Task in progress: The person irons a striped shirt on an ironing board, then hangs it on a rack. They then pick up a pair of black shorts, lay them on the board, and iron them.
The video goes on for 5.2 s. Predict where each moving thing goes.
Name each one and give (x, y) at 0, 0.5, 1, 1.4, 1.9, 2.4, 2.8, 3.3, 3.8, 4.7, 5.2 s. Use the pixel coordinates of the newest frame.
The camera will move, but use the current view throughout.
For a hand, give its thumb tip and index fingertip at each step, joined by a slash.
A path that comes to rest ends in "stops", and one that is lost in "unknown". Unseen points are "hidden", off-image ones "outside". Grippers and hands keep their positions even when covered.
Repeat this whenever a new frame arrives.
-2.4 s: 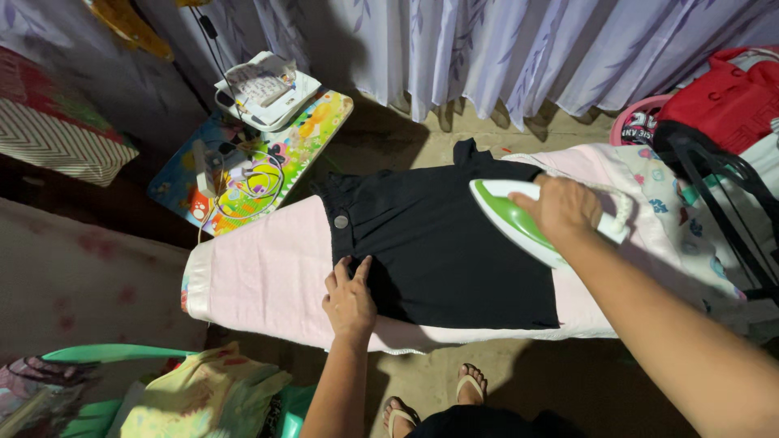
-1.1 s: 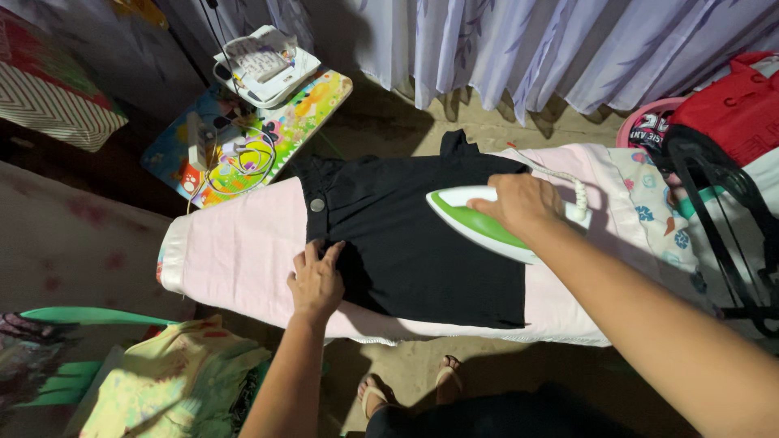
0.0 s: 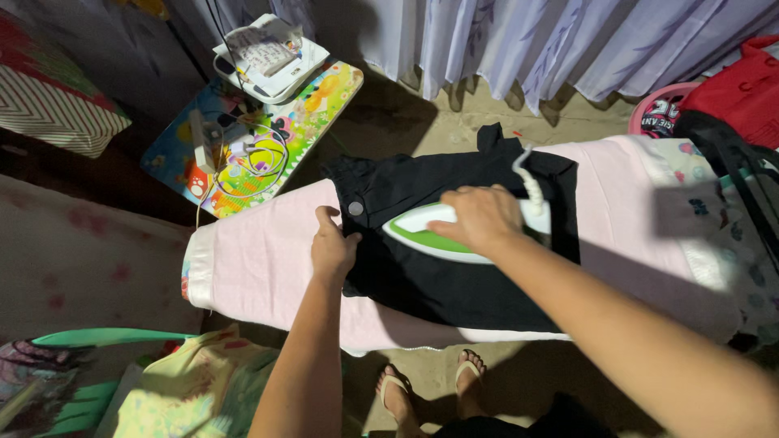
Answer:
green and white iron: (463, 231) (556, 239) (503, 256) (473, 272) (499, 289) (503, 299) (576, 294) (557, 245) (464, 268) (467, 279) (553, 291)
left hand: (357, 236)/(333, 215) (356, 239)/(337, 229) (357, 279)/(340, 267) (353, 281)/(338, 273) (363, 280)/(347, 281) (360, 284)/(352, 283) (360, 284)/(350, 282) (361, 268)/(346, 266) (357, 264)/(346, 262) stops
right hand: (429, 228)/(450, 211) (535, 219)/(560, 208) (472, 254)/(488, 235) (438, 271)/(456, 250) (465, 292)/(483, 268) (470, 299)/(484, 270) (542, 282)/(566, 261) (523, 231)/(543, 216) (426, 260)/(451, 239) (430, 266)/(456, 254) (520, 267)/(552, 258)

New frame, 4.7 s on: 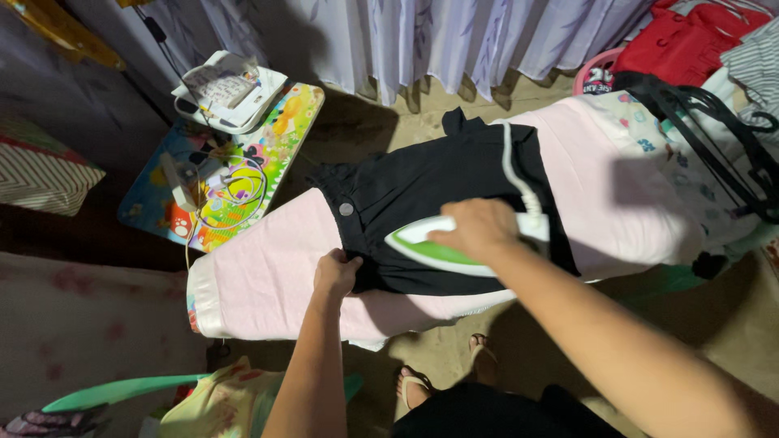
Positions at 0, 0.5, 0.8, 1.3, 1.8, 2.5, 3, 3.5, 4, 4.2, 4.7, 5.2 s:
green and white iron: (463, 245) (540, 240) (568, 241) (454, 251) (517, 190) (453, 225) (563, 173) (643, 174) (653, 174) stops
black shorts: (443, 211) (442, 212) (444, 212) (444, 209) (444, 215) (443, 215) (444, 216) (446, 214) (446, 211) (455, 214) (474, 211) (494, 268)
left hand: (359, 259)/(349, 261) (359, 261)/(349, 260) (360, 260)/(349, 262) (359, 259)/(349, 260) (358, 262)/(347, 265) (357, 264)/(347, 266) (357, 263)/(348, 266) (368, 258)/(348, 260) (369, 250)/(358, 253) (371, 251)/(362, 257) (376, 224)/(367, 221) (393, 317)/(385, 306)
right hand: (427, 240)/(448, 225) (507, 224)/(533, 212) (534, 221)/(560, 216) (419, 248)/(442, 233) (481, 175)/(509, 166) (415, 224)/(434, 205) (529, 158)/(555, 150) (616, 148)/(645, 136) (564, 190)/(577, 185) (543, 222)/(574, 220) (561, 209)/(568, 217) (610, 347)/(610, 351)

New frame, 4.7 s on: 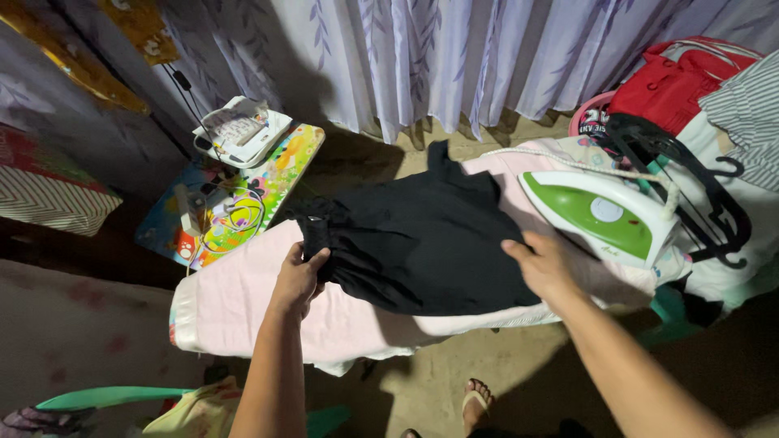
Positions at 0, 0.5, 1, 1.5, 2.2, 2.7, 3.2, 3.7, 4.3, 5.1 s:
black shorts: (420, 241) (441, 294) (427, 264) (423, 264) (422, 255) (423, 255) (424, 253) (420, 254) (421, 255) (421, 248)
left hand: (327, 249)/(322, 246) (343, 338)/(340, 327) (335, 278)/(325, 277) (327, 243)/(323, 250) (332, 240)/(301, 232) (334, 252)/(313, 244) (381, 239)/(368, 217) (337, 246)/(302, 241) (329, 255)/(311, 261) (327, 222)/(311, 225)
right hand: (502, 243)/(514, 250) (544, 381)/(550, 387) (495, 204)/(505, 203) (464, 195)/(487, 185) (486, 204)/(497, 194) (508, 215)/(513, 198) (400, 240)/(400, 211) (490, 227)/(505, 202) (504, 248)/(525, 220) (447, 147)/(455, 132)

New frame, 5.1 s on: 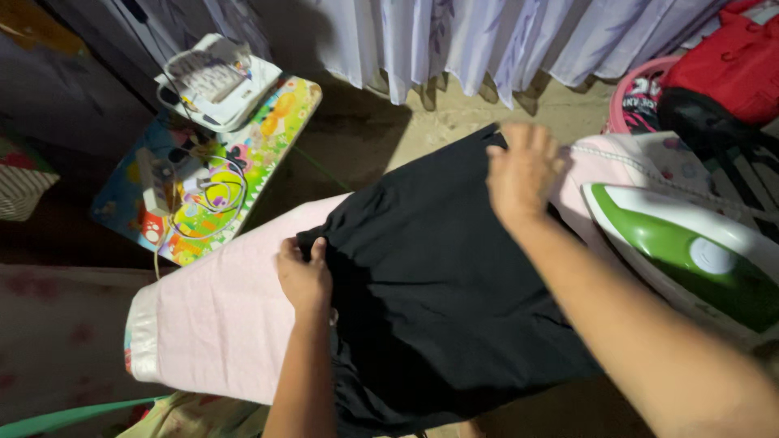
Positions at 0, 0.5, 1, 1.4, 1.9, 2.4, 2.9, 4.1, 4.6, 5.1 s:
green and white iron: (694, 255) (694, 255) (694, 255) (694, 255) (689, 259) (571, 227) (518, 305) (534, 298) (464, 321) (523, 296)
left hand: (321, 239)/(300, 241) (407, 271)/(394, 245) (434, 280)/(404, 243) (535, 291)/(505, 245) (607, 294)/(577, 237) (353, 293)/(318, 274) (338, 317)/(311, 322) (337, 317)/(328, 319) stops
right hand: (491, 152)/(505, 132) (438, 290)/(453, 240) (498, 263)/(521, 224) (689, 208)/(717, 187) (680, 234)/(692, 204) (555, 224)/(560, 180) (501, 305)/(492, 271) (523, 300)/(512, 266) (445, 324)/(439, 290) (509, 297)/(502, 263)

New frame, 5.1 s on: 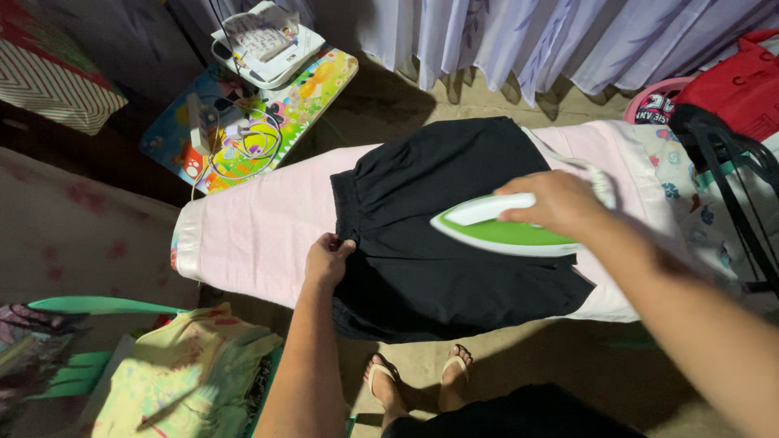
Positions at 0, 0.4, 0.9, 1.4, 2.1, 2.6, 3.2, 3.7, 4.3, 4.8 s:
green and white iron: (515, 225) (457, 232) (551, 215) (460, 230) (494, 206) (470, 212) (463, 214) (505, 206) (468, 202) (522, 183)
left hand: (352, 244)/(340, 245) (356, 246)/(342, 208) (357, 247)/(346, 205) (354, 246)/(344, 201) (348, 205)/(327, 186) (344, 210)/(331, 196) (349, 210)/(340, 209) (347, 209)/(339, 208) (352, 190)/(343, 196) (349, 186)/(345, 193)
right hand: (503, 221)/(501, 197) (440, 228)/(436, 204) (537, 209)/(537, 184) (440, 225)/(439, 201) (476, 196)/(484, 178) (454, 200)/(464, 180) (451, 204)/(460, 184) (489, 185)/(506, 168) (450, 195)/(458, 174) (500, 170)/(511, 151)

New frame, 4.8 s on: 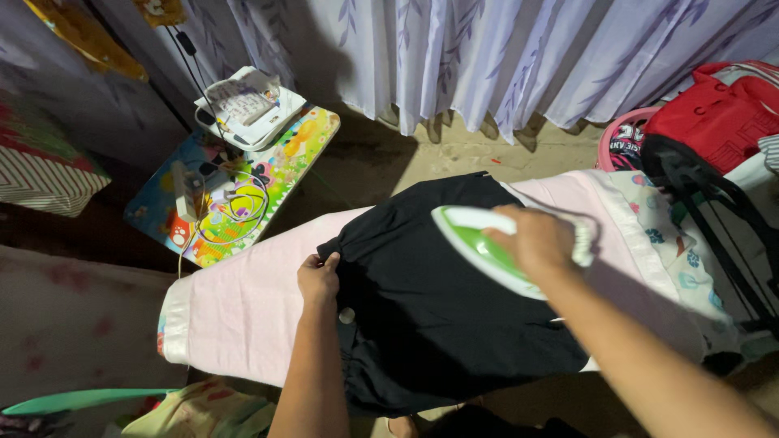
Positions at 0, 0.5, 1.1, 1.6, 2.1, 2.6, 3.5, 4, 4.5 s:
green and white iron: (509, 249) (475, 257) (510, 235) (434, 258) (516, 244) (455, 271) (529, 301) (451, 310) (547, 277)
left hand: (337, 254)/(334, 261) (341, 267)/(336, 270) (334, 270)/(330, 274) (335, 276)/(335, 275) (338, 280)/(335, 277) (352, 288)/(344, 289) (347, 310)/(342, 311) stops
right hand: (485, 236)/(494, 215) (457, 255)/(455, 231) (496, 233)/(493, 209) (420, 261)/(416, 237) (497, 237)/(502, 214) (440, 273)/(438, 249) (514, 300)/(502, 270) (432, 314)/(425, 284) (538, 277)/(532, 252)

